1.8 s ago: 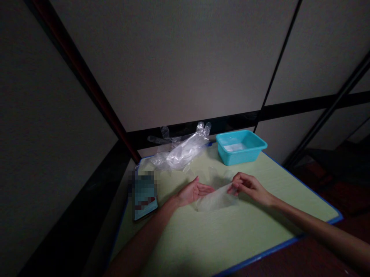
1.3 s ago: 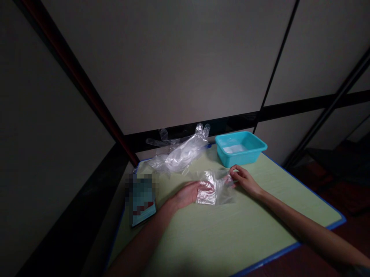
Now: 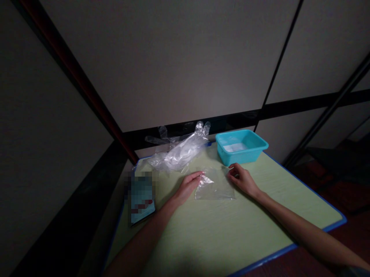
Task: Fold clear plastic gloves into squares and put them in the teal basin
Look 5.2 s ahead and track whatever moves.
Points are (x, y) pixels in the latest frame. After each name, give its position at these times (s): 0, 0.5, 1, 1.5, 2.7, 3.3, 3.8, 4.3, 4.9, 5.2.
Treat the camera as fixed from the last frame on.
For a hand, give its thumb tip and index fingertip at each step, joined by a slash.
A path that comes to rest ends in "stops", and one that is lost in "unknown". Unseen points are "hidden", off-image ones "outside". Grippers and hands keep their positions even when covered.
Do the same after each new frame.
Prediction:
left hand: (203, 179)/(205, 173) (202, 182)/(204, 172) (220, 209)/(220, 187) (216, 213)/(215, 189) (203, 207)/(209, 206) (201, 195)/(206, 187) (206, 206)/(209, 203) (207, 208)/(207, 204) (210, 213)/(207, 202) (209, 209)/(209, 202)
right hand: (229, 175)/(229, 170) (230, 174)/(228, 172) (231, 225)/(221, 195) unknown

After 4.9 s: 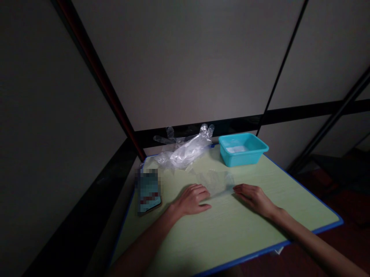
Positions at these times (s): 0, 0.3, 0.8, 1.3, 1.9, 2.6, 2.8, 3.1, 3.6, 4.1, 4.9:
clear plastic glove: (217, 184) (217, 183) (222, 187) (225, 204) (214, 203) (218, 197) stops
left hand: (211, 208)/(209, 199) (210, 204)/(210, 198) (204, 188)/(206, 191) (208, 183)/(204, 187) (209, 174)/(208, 174) (204, 180)/(208, 174) (197, 186)/(202, 186) (196, 185)/(200, 184) (197, 184)/(201, 186) (206, 192)/(208, 178) (210, 206)/(205, 181)
right hand: (238, 196)/(233, 196) (237, 190)/(234, 192) (242, 184)/(240, 186) (242, 184)/(245, 187) (231, 195)/(237, 198) (236, 196)/(226, 177) (232, 202)/(218, 175) (236, 208)/(220, 176) unknown

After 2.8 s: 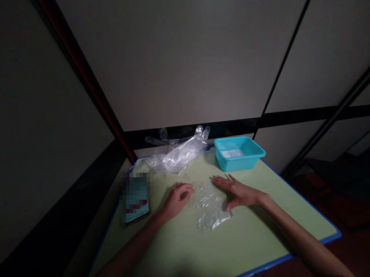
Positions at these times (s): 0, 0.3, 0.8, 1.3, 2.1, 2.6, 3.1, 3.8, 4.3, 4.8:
left hand: (189, 193)/(195, 193) (188, 191)/(193, 191) (190, 191)/(194, 192) (198, 199)/(201, 184) (203, 214)/(198, 187) (193, 193)/(198, 196) (200, 203)/(205, 201) (211, 250)/(220, 236) (201, 219)/(206, 221) (202, 219)/(206, 224)

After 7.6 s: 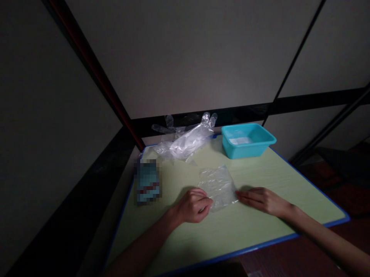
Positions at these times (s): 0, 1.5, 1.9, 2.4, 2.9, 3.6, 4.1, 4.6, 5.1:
clear plastic glove: (219, 188) (218, 188) (219, 187) (216, 185) (215, 179) (214, 176) (215, 176) (211, 181) (211, 180)
left hand: (209, 205)/(212, 207) (209, 207)/(213, 209) (199, 184)/(204, 181) (199, 186)/(203, 180) (195, 185)/(198, 176) (196, 184)/(197, 176) (196, 183)/(197, 176) (190, 178)/(191, 169) (225, 219)/(227, 192)
right hand: (249, 203)/(237, 200) (240, 191)/(231, 190) (240, 191)/(232, 188) (238, 190)/(229, 187) (228, 174)/(222, 168) (228, 172)/(225, 164) (232, 169)/(223, 160) (234, 177)/(227, 171) (238, 192)/(228, 184)

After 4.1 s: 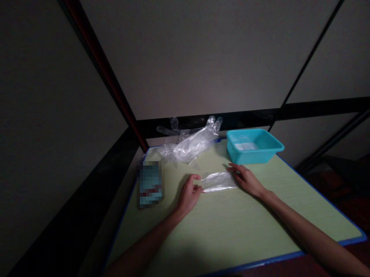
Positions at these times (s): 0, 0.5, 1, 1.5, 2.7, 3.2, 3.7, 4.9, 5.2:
clear plastic glove: (219, 182) (215, 187) stops
left hand: (199, 188)/(201, 181) (194, 182)/(194, 173) (229, 228)/(231, 199) (233, 227)/(232, 197) (223, 219)/(224, 192) (202, 197)/(203, 179) (194, 187)/(196, 175) (194, 180)/(195, 177) (194, 181)/(194, 178)
right hand: (236, 175)/(227, 165) (239, 184)/(232, 177) (243, 200)/(233, 191) (242, 200)/(234, 193) (241, 202)/(231, 191) stops

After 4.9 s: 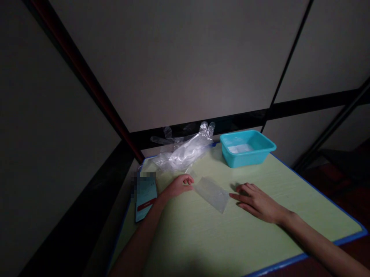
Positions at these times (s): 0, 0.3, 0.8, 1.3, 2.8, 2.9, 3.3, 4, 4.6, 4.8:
left hand: (192, 188)/(193, 184) (192, 189)/(191, 186) (192, 188)/(190, 187) (191, 185)/(190, 187) (218, 204)/(220, 187) (218, 205)/(219, 186) (219, 206)/(214, 179) (239, 236)/(233, 200) (200, 199)/(204, 192) (198, 198)/(202, 195)

